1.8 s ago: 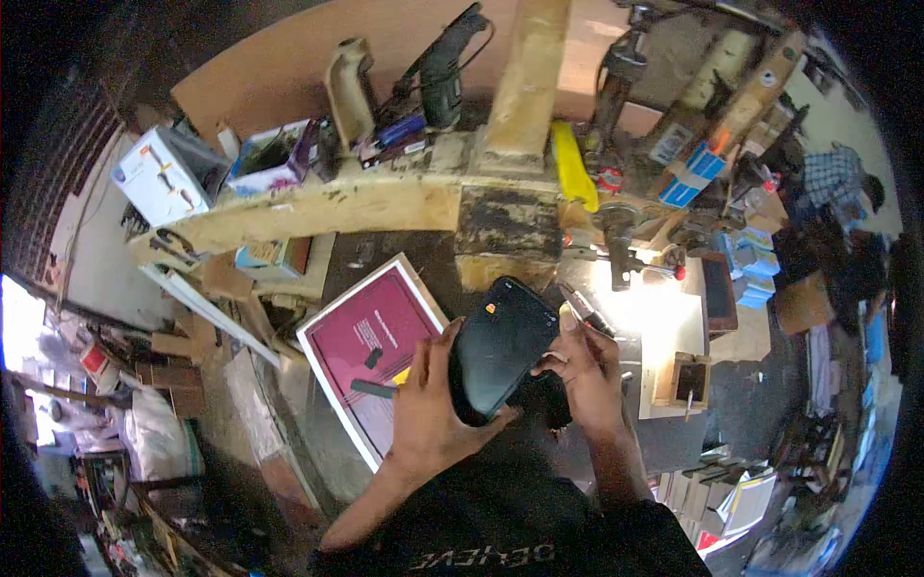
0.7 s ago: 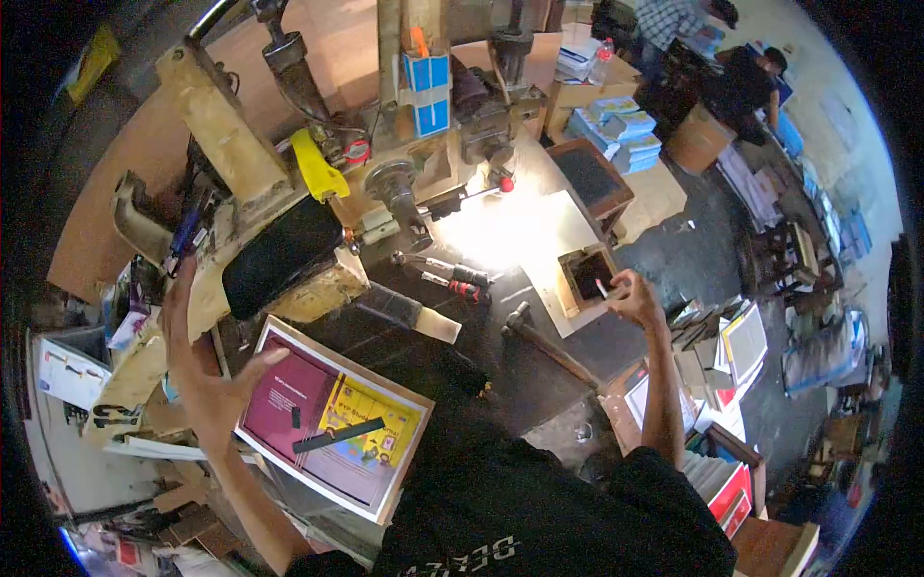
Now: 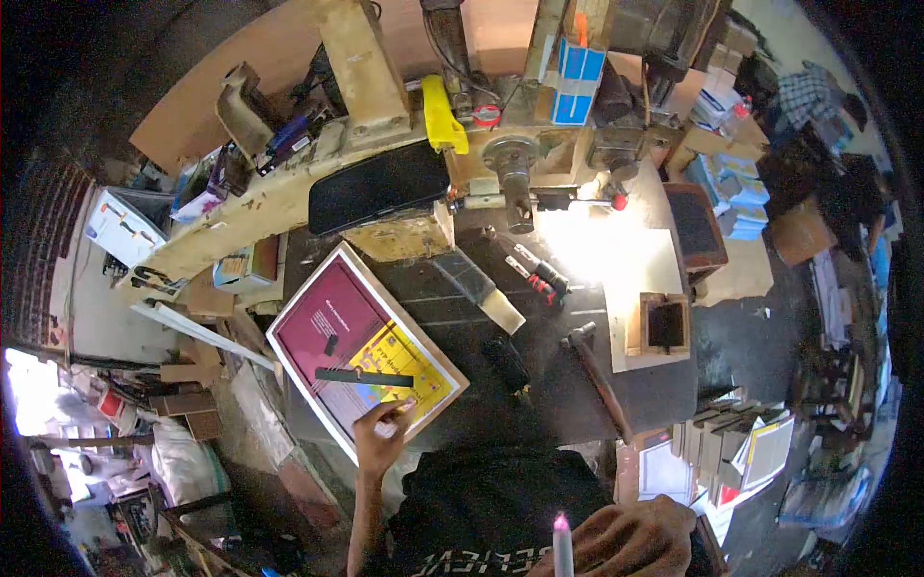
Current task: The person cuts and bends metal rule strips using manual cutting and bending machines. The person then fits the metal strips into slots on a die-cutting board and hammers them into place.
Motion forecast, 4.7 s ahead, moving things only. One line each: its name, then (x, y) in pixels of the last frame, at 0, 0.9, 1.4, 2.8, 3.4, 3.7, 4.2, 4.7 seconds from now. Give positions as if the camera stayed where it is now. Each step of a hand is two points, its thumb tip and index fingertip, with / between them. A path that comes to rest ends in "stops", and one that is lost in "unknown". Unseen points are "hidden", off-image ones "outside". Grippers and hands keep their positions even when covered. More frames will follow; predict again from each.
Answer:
lit cigarette: (562, 545) (676, 322) (660, 310) (664, 348) hidden hidden hidden hidden
dark steel rule strip: (364, 376) (364, 376) (364, 376) (379, 383) (391, 505) (338, 562) outside outside
left hand: (405, 416)/(403, 404) (375, 478)/(374, 485) (379, 482)/(376, 485) (351, 411)/(355, 398) (364, 564)/(364, 560) outside outside outside
right hand: (605, 554)/(577, 532) (670, 324)/(671, 322) (654, 316)/(657, 318) (650, 347)/(663, 340) (324, 475)/(324, 464) outside outside outside

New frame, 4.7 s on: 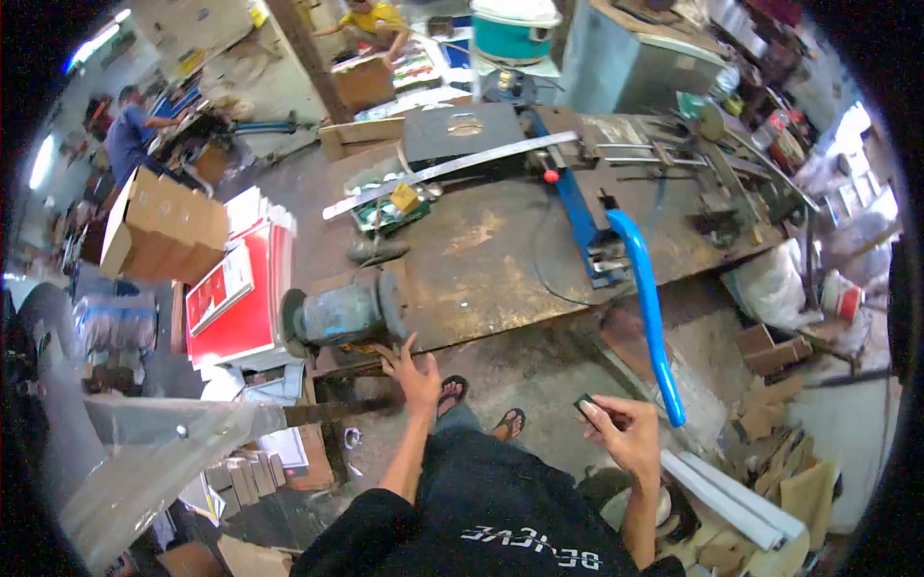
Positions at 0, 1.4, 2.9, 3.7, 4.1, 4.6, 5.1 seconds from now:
dark steel rule strip: (595, 415) (532, 402) (508, 357) (473, 394) (464, 398) (463, 407) (486, 368)
left hand: (434, 357)/(413, 336) (159, 522)/(174, 536) (457, 428)/(464, 410) (444, 427)/(454, 422) (433, 417)/(444, 402) (441, 415)/(446, 395) (432, 418)/(427, 410)
right hand: (592, 409)/(588, 405) (543, 357)/(531, 356) (471, 343)/(472, 322) (409, 342)/(413, 331) (402, 340)/(403, 330) (410, 355)/(411, 342) (458, 306)/(468, 298)

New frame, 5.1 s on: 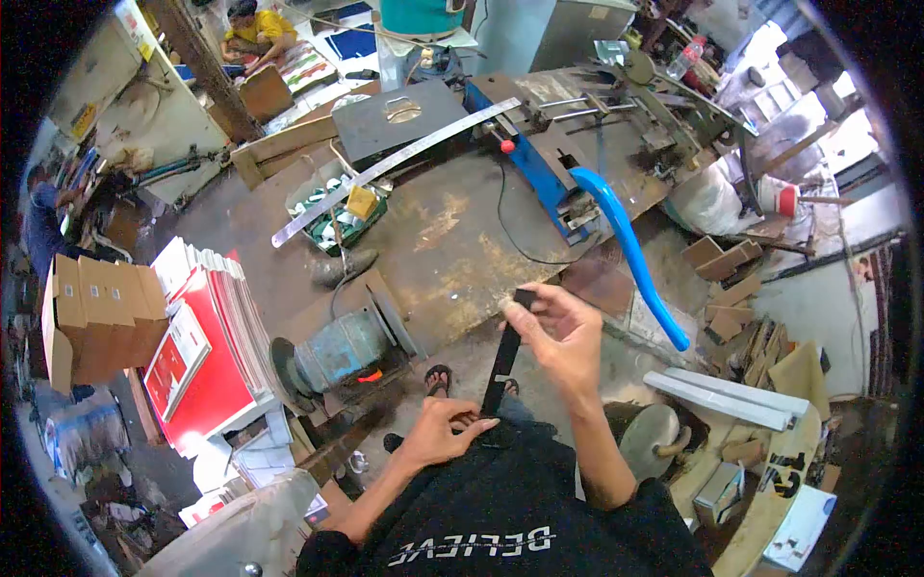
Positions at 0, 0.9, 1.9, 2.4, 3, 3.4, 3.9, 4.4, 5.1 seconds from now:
dark steel rule strip: (507, 355) (518, 373) (657, 481) outside stops
left hand: (492, 425)/(481, 419) (377, 384)/(399, 378) (612, 519)/(610, 505) outside (642, 562)/(641, 564) (644, 556)/(643, 561) stops
right hand: (512, 308)/(515, 296) (466, 370)/(456, 361) (687, 471)/(685, 457) outside (629, 564)/(630, 561) outside outside outside outside

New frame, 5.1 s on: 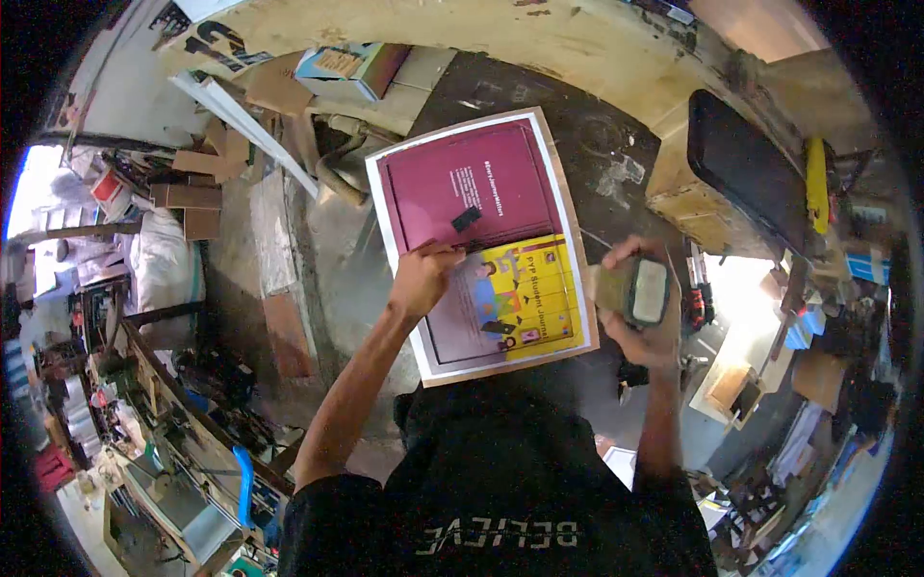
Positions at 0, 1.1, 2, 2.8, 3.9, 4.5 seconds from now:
dark steel rule strip: (498, 244) (476, 249) (423, 283) hidden hidden hidden
die-cutting board with maroon and yellow print: (481, 245) (481, 245) (435, 285) (419, 345) (432, 343) (436, 343)
taped hammering block with pale ends: (630, 290) (523, 237) (470, 329) (444, 389) (401, 425) (376, 363)
left hand: (442, 267)/(458, 256) (452, 257)/(460, 243) (333, 393)/(352, 381) (370, 404)/(363, 395) (395, 403)/(386, 396) (394, 406)/(383, 395)
right hand: (593, 310)/(619, 245) (505, 235)/(512, 198) (437, 361)/(431, 330) (423, 406)/(420, 377) (368, 462)/(361, 420) (337, 384)/(337, 361)

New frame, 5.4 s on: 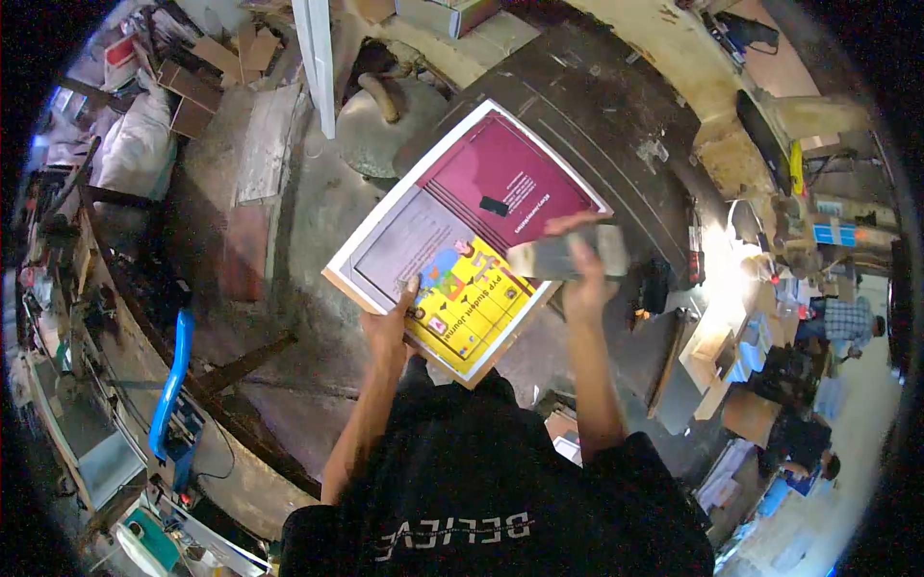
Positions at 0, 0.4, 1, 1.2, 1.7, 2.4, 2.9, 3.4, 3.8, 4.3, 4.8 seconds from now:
die-cutting board with maroon and yellow print: (465, 241) (504, 205) (539, 209) (510, 228) (490, 250) (506, 268) (494, 260) (533, 201) (528, 195) (524, 195) (540, 186)
taped hammering block with pale ends: (567, 255) (593, 246) (623, 151) (638, 200) (594, 209) (604, 208) (599, 206) (563, 122) (627, 132) (680, 202) (716, 233)
left hand: (417, 284)/(397, 280) (459, 276)/(451, 275) (439, 271)/(459, 278) (387, 280)/(411, 298) (388, 283)/(422, 278) (427, 291)/(455, 282) (380, 309)/(409, 294) (450, 291)/(473, 281) (456, 208)/(437, 192) (526, 205)/(525, 169) (505, 110)/(503, 81)
right hand: (567, 243)/(576, 215) (601, 216)/(630, 212) (631, 134)/(623, 113) (639, 179)/(639, 166) (628, 178)/(621, 162) (635, 168)/(615, 159) (632, 178)/(614, 161) (563, 109)/(556, 87) (618, 122)/(626, 108) (662, 196)/(675, 185) (693, 206)/(703, 207)

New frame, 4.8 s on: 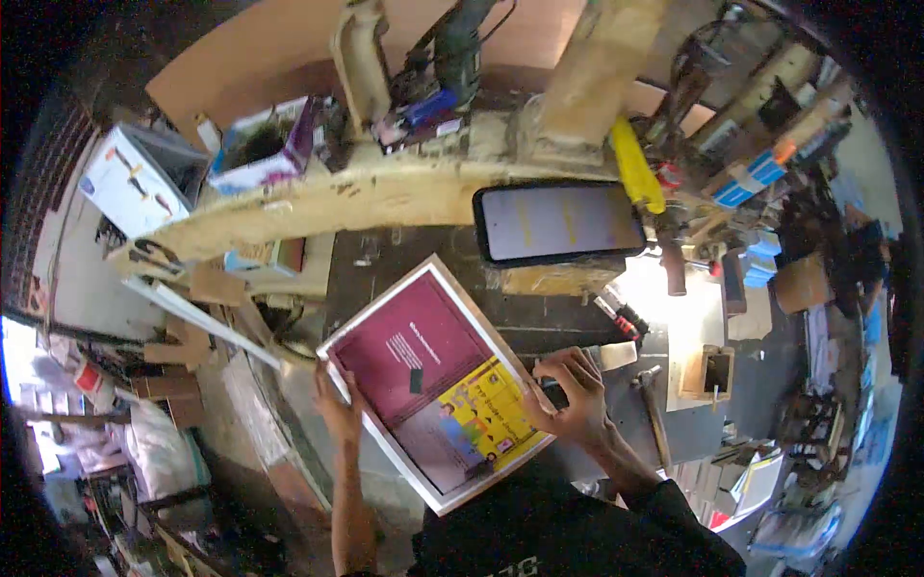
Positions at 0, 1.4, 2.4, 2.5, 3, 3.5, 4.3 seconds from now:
die-cutting board with maroon and yellow print: (439, 384) (408, 350) (408, 350) (408, 350) (408, 350) (408, 350) hidden
small dark steel rule piece: (416, 381) (416, 381) (416, 381) (416, 381) (390, 381) (242, 429) (141, 455)
left hand: (353, 384)/(331, 362) (307, 431)/(295, 427) (341, 464)/(346, 460) (371, 474)/(379, 474) (401, 487)/(406, 476) outside outside
right hand: (529, 387)/(540, 377) (615, 283)/(643, 256) (616, 342)/(628, 347) (548, 392)/(559, 388) (391, 387)/(387, 372) (306, 406)/(304, 390) (155, 470)/(153, 470)

